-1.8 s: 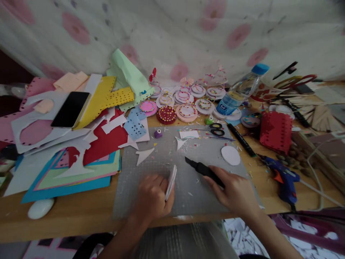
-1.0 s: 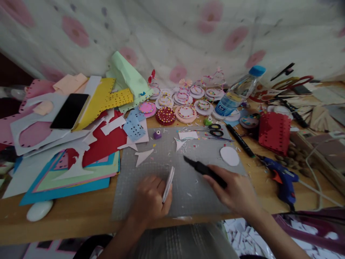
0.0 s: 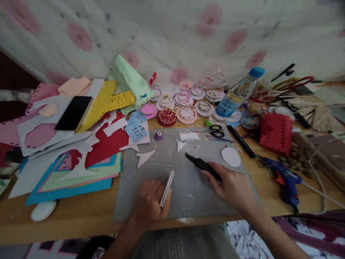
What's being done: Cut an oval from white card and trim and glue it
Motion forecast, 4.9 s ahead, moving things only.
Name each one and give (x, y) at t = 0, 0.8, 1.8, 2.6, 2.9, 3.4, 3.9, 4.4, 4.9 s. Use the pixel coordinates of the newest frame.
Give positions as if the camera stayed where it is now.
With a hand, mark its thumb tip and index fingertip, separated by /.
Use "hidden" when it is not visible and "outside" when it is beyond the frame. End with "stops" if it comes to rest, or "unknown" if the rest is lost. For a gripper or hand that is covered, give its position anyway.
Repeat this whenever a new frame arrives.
thick white card oval: (167, 189) (177, 184) (177, 185) (176, 179) (177, 181) (178, 183) (176, 182) (176, 185) (171, 182)
black utility knife: (204, 166) (190, 166) (196, 188) (195, 184) (205, 174) (199, 182) (197, 186) (196, 189) (204, 169)
left hand: (168, 188)/(166, 196) (176, 189)/(172, 190) (175, 185)/(173, 188) (174, 185)/(172, 189) (174, 184)/(173, 192) (175, 185)/(174, 191) (174, 184)/(173, 190) stops
right hand: (204, 176)/(205, 169) (189, 163)/(182, 168) (205, 196)/(197, 180) (204, 186)/(197, 172) (210, 179)/(204, 168) (208, 182)/(202, 170) (204, 191)/(196, 177) (204, 194)/(196, 181) (204, 172)/(199, 170)

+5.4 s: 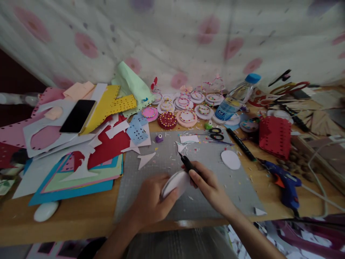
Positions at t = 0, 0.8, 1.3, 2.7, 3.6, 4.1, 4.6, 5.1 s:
thick white card oval: (175, 184) (170, 177) (175, 176) (178, 183) (178, 184) (176, 187) (175, 189) (176, 190)
black utility knife: (189, 166) (196, 182) (194, 189) (196, 187) (199, 174) (198, 186) (197, 190) (200, 190)
left hand: (177, 188)/(177, 192) (172, 178)/(167, 189) (175, 182)/(171, 189) (177, 188)/(174, 193) (177, 187)/(174, 196) (176, 190)/(174, 197) (174, 191)/(172, 197) (175, 193)/(173, 199)
right hand: (189, 171)/(183, 171) (201, 189)/(194, 174) (203, 196)/(193, 179) (203, 195)/(192, 180) (205, 179)/(198, 169) (204, 190)/(193, 177) (204, 199)/(192, 185) (206, 195)/(195, 182)

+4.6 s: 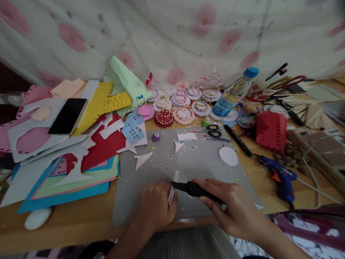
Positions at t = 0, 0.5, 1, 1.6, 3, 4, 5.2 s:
black utility knife: (196, 190) (198, 189) (203, 179) (205, 178) (212, 180) (193, 197) (193, 199)
left hand: (172, 191)/(171, 197) (173, 193)/(171, 199) (174, 194)/(172, 202) (161, 167)/(187, 175) (177, 192)/(177, 178) (190, 210)/(176, 171) (180, 196)/(174, 175)
right hand: (203, 199)/(190, 184) (205, 194)/(193, 182) (204, 183)/(195, 175) (190, 180)/(191, 167) (199, 180)/(200, 172) (194, 205)/(191, 190) (194, 210)/(195, 192)

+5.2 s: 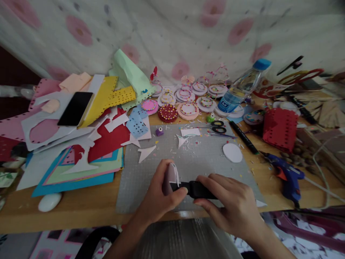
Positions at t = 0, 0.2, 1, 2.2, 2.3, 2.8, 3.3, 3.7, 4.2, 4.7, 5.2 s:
thick white card oval: (172, 178) (176, 187) (173, 180) (169, 174) (170, 174) (172, 175) (165, 176) (160, 165) (177, 171) (173, 176) (177, 167)
black utility knife: (195, 190) (198, 179) (195, 193) (191, 182) (188, 185) (190, 180) (209, 168) (211, 164) (209, 162) (206, 164) (222, 164)
left hand: (182, 187)/(176, 167) (187, 193)/(179, 176) (188, 192)/(178, 180) (172, 176)/(172, 157) (173, 176)/(172, 157) (173, 179)/(174, 158) (155, 164)/(166, 156) (146, 152)/(160, 148) (191, 183)/(189, 162) (174, 186)/(172, 159) (174, 189)/(180, 171)
right hand: (196, 200)/(197, 184) (197, 188)/(199, 174) (197, 204)/(196, 186) (191, 188)/(188, 178) (188, 193)/(187, 183) (193, 182)/(194, 171) (199, 165)/(199, 158) (211, 158)/(200, 153) (209, 159)/(200, 155) (204, 164)/(204, 153) (218, 172)/(223, 154)

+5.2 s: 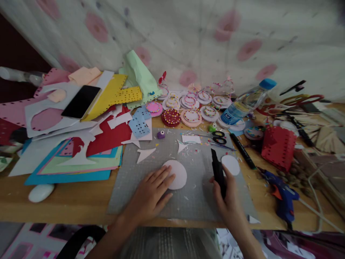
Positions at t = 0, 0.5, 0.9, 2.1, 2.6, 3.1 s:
black utility knife: (218, 175) (221, 172) (214, 170) (211, 165) stops
peach crepe paper: (85, 76) (85, 76) (85, 76) (84, 71) outside (147, 195)
left hand: (170, 195)/(178, 177) (147, 159)/(150, 150) (129, 152)/(135, 146) (81, 55)/(79, 55) outside (137, 205)/(141, 185)

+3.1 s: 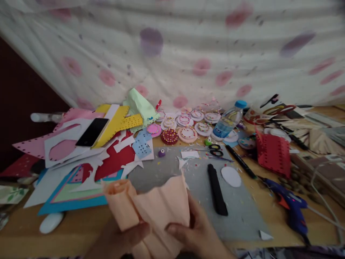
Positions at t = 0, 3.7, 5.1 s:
peach crepe paper: (153, 214) (165, 217) (177, 211)
left hand: (144, 219)/(147, 203) (119, 188)/(110, 182) (198, 165)/(187, 170)
right hand: (174, 227)/(171, 194) (206, 188)/(205, 184) (215, 195)/(217, 206)

